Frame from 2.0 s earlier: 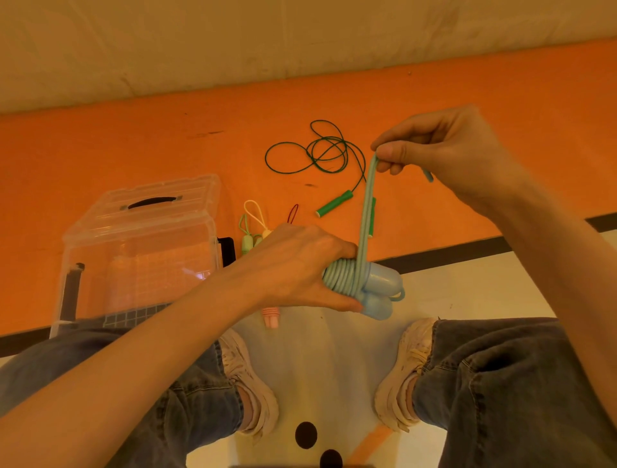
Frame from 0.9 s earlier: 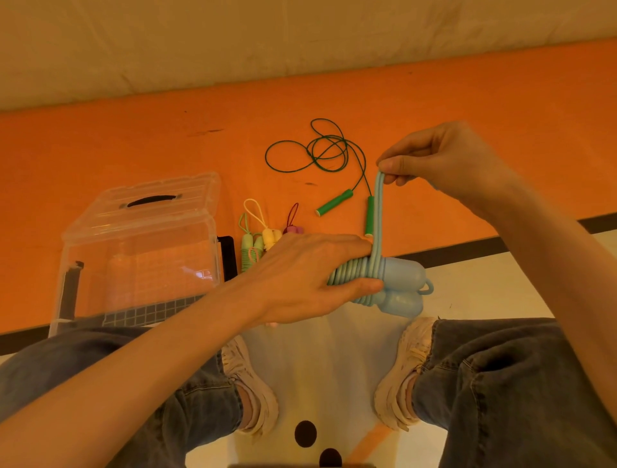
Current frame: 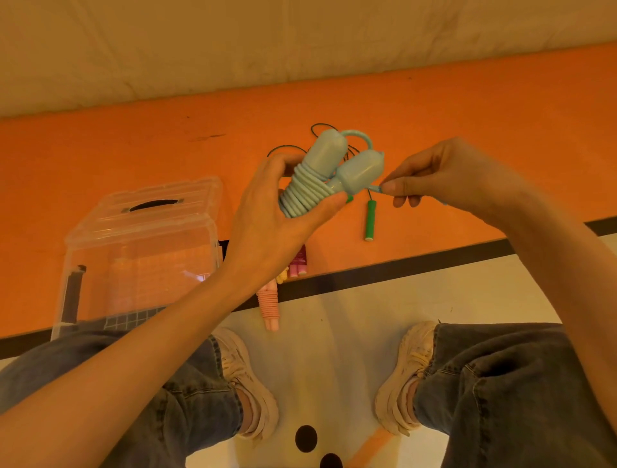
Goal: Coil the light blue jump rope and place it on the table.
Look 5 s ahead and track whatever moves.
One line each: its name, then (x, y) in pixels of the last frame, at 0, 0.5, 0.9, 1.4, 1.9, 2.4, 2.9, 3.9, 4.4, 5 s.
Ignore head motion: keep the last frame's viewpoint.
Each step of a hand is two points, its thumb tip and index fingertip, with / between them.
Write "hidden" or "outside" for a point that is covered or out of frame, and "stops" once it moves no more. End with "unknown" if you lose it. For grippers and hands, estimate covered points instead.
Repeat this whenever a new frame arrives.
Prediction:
light blue jump rope: (318, 181) (311, 180) (299, 179) (299, 181) (309, 200) (311, 191) (311, 204) (317, 212) (319, 212) (326, 215)
left hand: (348, 192)/(319, 162) (339, 199)/(308, 168) (319, 179)/(296, 168) (320, 179)/(301, 172) (323, 174)/(329, 190) (316, 168)/(336, 190) (317, 181)/(332, 195) (324, 187)/(352, 206) (326, 190)/(353, 205) (334, 194)/(360, 215)
right hand: (382, 185)/(380, 186) (383, 196)/(362, 180) (373, 190)/(358, 194) (400, 132)/(386, 126) (450, 88)/(435, 112) (438, 127)/(413, 126) (381, 163)/(381, 160) (383, 172)/(354, 155) (378, 166)/(364, 166) (378, 166)/(375, 182)

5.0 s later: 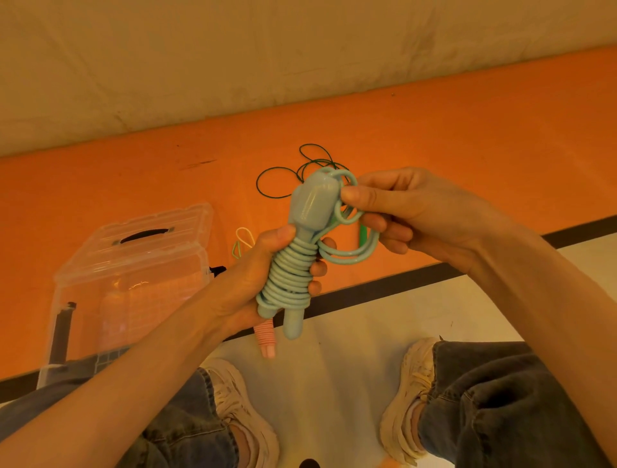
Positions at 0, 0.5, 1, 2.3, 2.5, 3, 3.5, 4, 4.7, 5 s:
light blue jump rope: (299, 251) (303, 241) (294, 233) (320, 252) (323, 240) (316, 256) (327, 247) (293, 257) (271, 258) (264, 263)
left hand: (303, 231)/(335, 246) (320, 237)/(324, 227) (314, 258)/(292, 210) (340, 278)/(334, 237) (340, 264)/(335, 231) (345, 283)/(333, 249) (357, 261)/(346, 238) (294, 229)/(311, 238) (269, 227)/(285, 227) (265, 233)/(281, 232)
right hand: (346, 199)/(346, 214) (333, 181)/(335, 210) (367, 200)/(331, 217) (382, 166)/(408, 180) (419, 133)/(442, 146) (362, 191)/(354, 180) (385, 152)/(390, 163) (315, 241)/(360, 168) (260, 311)/(280, 190) (256, 317)/(269, 196)

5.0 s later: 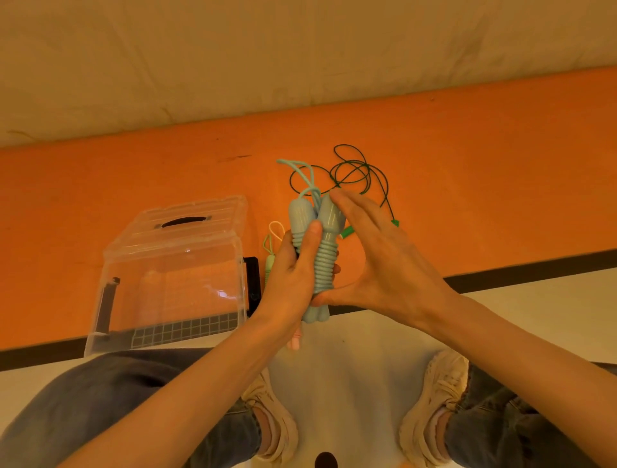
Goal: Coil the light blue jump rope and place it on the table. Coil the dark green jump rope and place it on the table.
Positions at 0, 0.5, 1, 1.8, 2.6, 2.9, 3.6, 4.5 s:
light blue jump rope: (318, 253) (319, 295) (321, 321) (313, 322) (313, 335) stops
dark green jump rope: (357, 180) (357, 180) (357, 180) (357, 180) (357, 180) (357, 180) (363, 188) (341, 187)
left hand: (319, 224)/(329, 225) (311, 277)/(320, 274) (309, 323)/(315, 312) (312, 334)/(304, 317) (302, 311)/(303, 301) (323, 277)/(326, 269) (342, 280)/(347, 274) (366, 263)/(364, 259)
right hand: (308, 303)/(327, 190) (330, 278)/(336, 253) (321, 312)/(323, 307) (319, 322)/(318, 324) (337, 308)/(336, 308) (365, 275)/(367, 275) (391, 260)/(395, 258) (369, 265)/(361, 248)

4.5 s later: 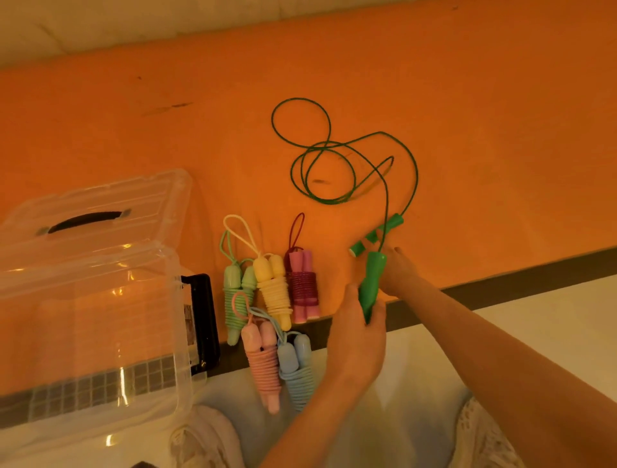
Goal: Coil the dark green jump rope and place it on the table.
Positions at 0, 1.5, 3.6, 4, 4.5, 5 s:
dark green jump rope: (376, 246) hidden hidden hidden outside hidden
magenta coiled jump rope: (303, 285) (303, 285) hidden outside stops

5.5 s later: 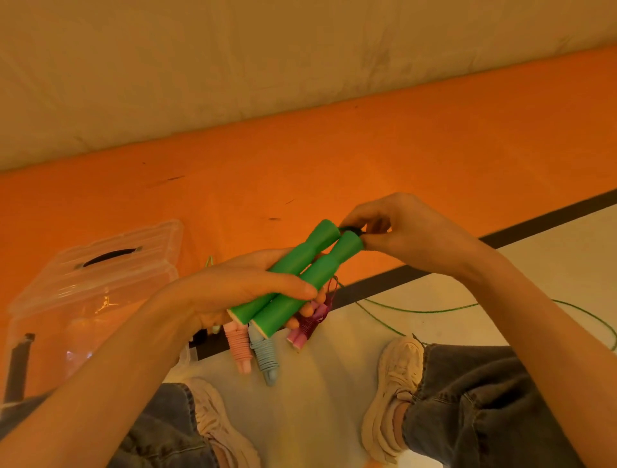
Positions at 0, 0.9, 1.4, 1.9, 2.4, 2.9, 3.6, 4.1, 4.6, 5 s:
dark green jump rope: (299, 275) (291, 234) (286, 221) (287, 210) (303, 213) (305, 217) (312, 214) (317, 220) (317, 220) (324, 215)
left hand: (323, 303)/(333, 269) (299, 259)/(290, 220) (301, 243)/(277, 230) (299, 230)/(284, 223) (318, 230)/(318, 222) (321, 241)/(285, 228) (329, 239)/(292, 228) (341, 248)/(303, 232) (329, 255)/(307, 227) (340, 244)/(310, 219)
right hand: (352, 240)/(334, 231) (333, 219)/(322, 199) (332, 200)/(327, 193) (340, 183)/(333, 180) (338, 177)/(323, 174) (346, 179)/(333, 177) (312, 181)/(315, 179) (314, 177)/(327, 172) (325, 165)/(337, 163) (336, 156)/(347, 157)

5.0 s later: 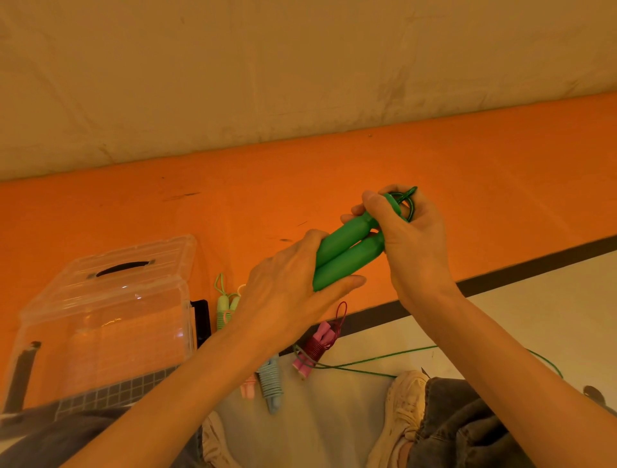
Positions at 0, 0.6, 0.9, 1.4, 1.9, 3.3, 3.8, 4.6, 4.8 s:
dark green jump rope: (351, 248) (357, 247) (357, 242) (321, 195) (304, 228) (319, 271) (344, 321) (385, 351) (379, 343)
left hand: (367, 279)/(336, 251) (369, 273)/(350, 222) (367, 269)/(357, 223) (333, 218)/(321, 186) (317, 252)/(303, 194) (327, 300)/(323, 241) (344, 342)/(323, 310) (374, 384)/(369, 286) (361, 376)/(349, 309)
right hand: (366, 193)/(376, 194) (372, 194)/(381, 197) (383, 180)/(365, 199) (305, 334)/(293, 316) (345, 305)/(331, 322) (364, 276)/(352, 266) (415, 200)/(417, 190) (358, 206)/(360, 206) (359, 210)/(363, 208)

